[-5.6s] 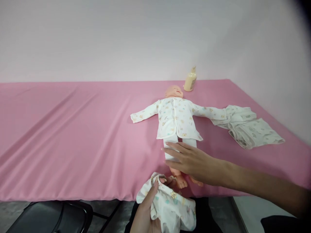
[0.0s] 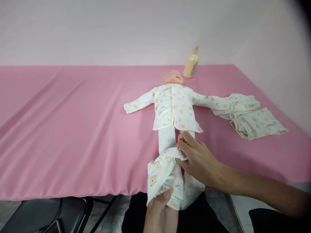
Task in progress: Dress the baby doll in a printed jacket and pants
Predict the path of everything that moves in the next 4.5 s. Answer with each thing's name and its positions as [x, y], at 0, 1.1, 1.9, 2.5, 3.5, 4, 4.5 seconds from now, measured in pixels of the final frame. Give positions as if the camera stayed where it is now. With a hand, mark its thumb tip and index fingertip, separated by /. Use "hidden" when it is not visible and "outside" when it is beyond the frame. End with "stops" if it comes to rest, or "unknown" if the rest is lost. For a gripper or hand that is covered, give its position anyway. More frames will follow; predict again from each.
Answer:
white printed baby pants: [171, 177] [176, 170] [172, 170] [173, 172] [176, 168] [175, 171] [188, 187]
right hand: [184, 155]/[180, 156] [181, 144]/[175, 142] [186, 191]/[172, 146] [184, 167]/[173, 153] [183, 167]/[175, 145] [189, 175]/[185, 150] [203, 187]/[205, 191]

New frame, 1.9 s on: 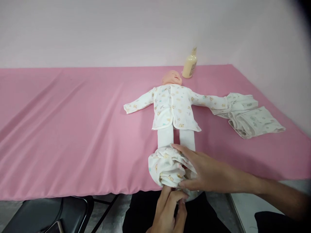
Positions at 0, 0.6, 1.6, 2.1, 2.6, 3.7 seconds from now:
white printed baby pants: [171, 168] [172, 170] [175, 167] [174, 170] [187, 185] [191, 175]
left hand: [179, 200]/[187, 201] [162, 178]/[152, 165] [161, 167]/[157, 152] [154, 170]/[150, 152] [207, 173]/[196, 164] [202, 167]/[207, 160]
right hand: [185, 188]/[172, 145] [183, 165]/[172, 152] [182, 165]/[174, 144] [188, 172]/[183, 148] [202, 184]/[204, 188] [200, 184]/[199, 173]

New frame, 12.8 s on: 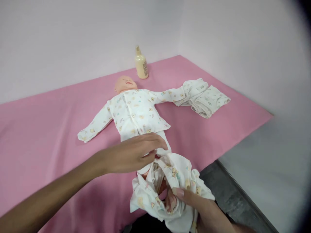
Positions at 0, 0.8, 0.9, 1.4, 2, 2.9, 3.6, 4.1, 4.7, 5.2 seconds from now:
white printed baby pants: [173, 186] [169, 189] [169, 190] [182, 188] [181, 177] [178, 166] [178, 165] [179, 175] [180, 166] [179, 167]
left hand: [157, 153]/[169, 153] [170, 153]/[177, 148] [172, 152]/[179, 146] [163, 149]/[173, 151] [165, 145]/[176, 144] [165, 130]/[172, 131] [165, 138]/[170, 133] [187, 169]/[183, 138] [164, 153]/[173, 142] [184, 172]/[181, 136]

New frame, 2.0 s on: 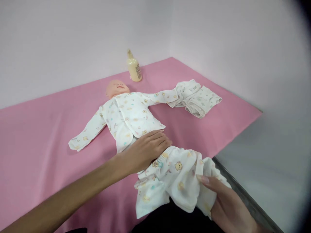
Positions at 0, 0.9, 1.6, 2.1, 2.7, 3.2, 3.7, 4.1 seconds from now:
white printed baby pants: [177, 180] [174, 169] [173, 168] [175, 178] [176, 168] [175, 170] [177, 171] [177, 172]
left hand: [161, 148]/[171, 146] [160, 133]/[167, 134] [159, 142]/[165, 136] [183, 172]/[178, 140] [160, 157]/[168, 144] [180, 175]/[176, 138] [177, 168]/[179, 149] [174, 171]/[179, 152]
right hand: [200, 171]/[185, 155] [189, 172]/[185, 153] [189, 177]/[183, 157] [183, 169]/[177, 152] [186, 174]/[176, 157] [188, 161]/[175, 151] [184, 171]/[176, 156] [185, 178]/[173, 162]

